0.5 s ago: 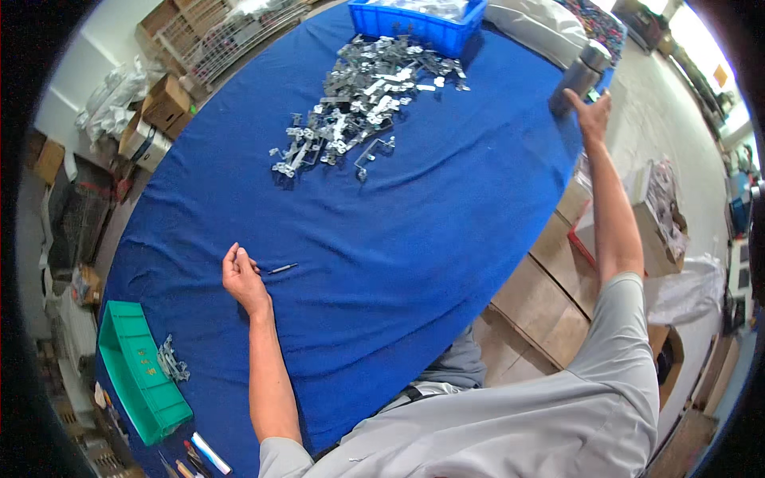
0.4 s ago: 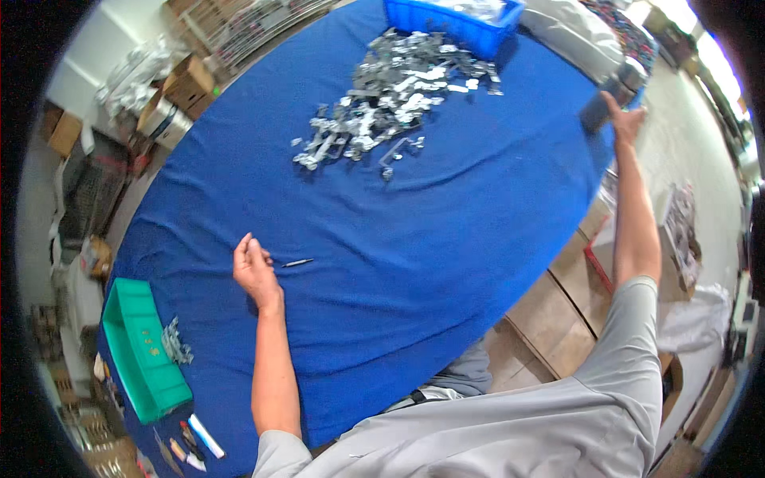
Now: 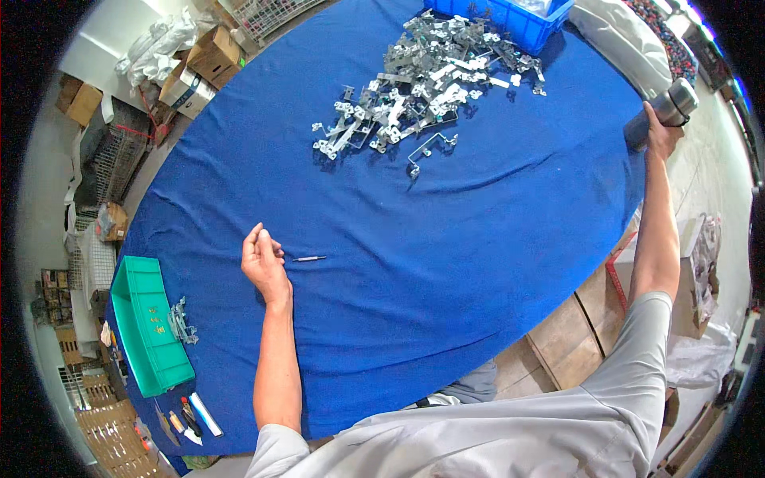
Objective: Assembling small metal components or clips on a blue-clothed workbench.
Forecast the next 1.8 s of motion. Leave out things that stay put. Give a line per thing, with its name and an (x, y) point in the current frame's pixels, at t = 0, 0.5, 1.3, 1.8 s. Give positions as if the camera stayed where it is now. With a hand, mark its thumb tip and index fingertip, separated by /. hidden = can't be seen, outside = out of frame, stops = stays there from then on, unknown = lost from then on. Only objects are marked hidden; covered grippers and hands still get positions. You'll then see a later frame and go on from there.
gray steel thermos bottle: (661, 114) (661, 144) (588, 382) hidden
left hand: (264, 230)/(265, 222) (235, 222)/(226, 207) (563, 400)/(591, 398) (580, 399)/(595, 387)
right hand: (646, 103)/(676, 124) (658, 148)/(679, 151) (540, 368)/(568, 350) (543, 369)/(570, 348)

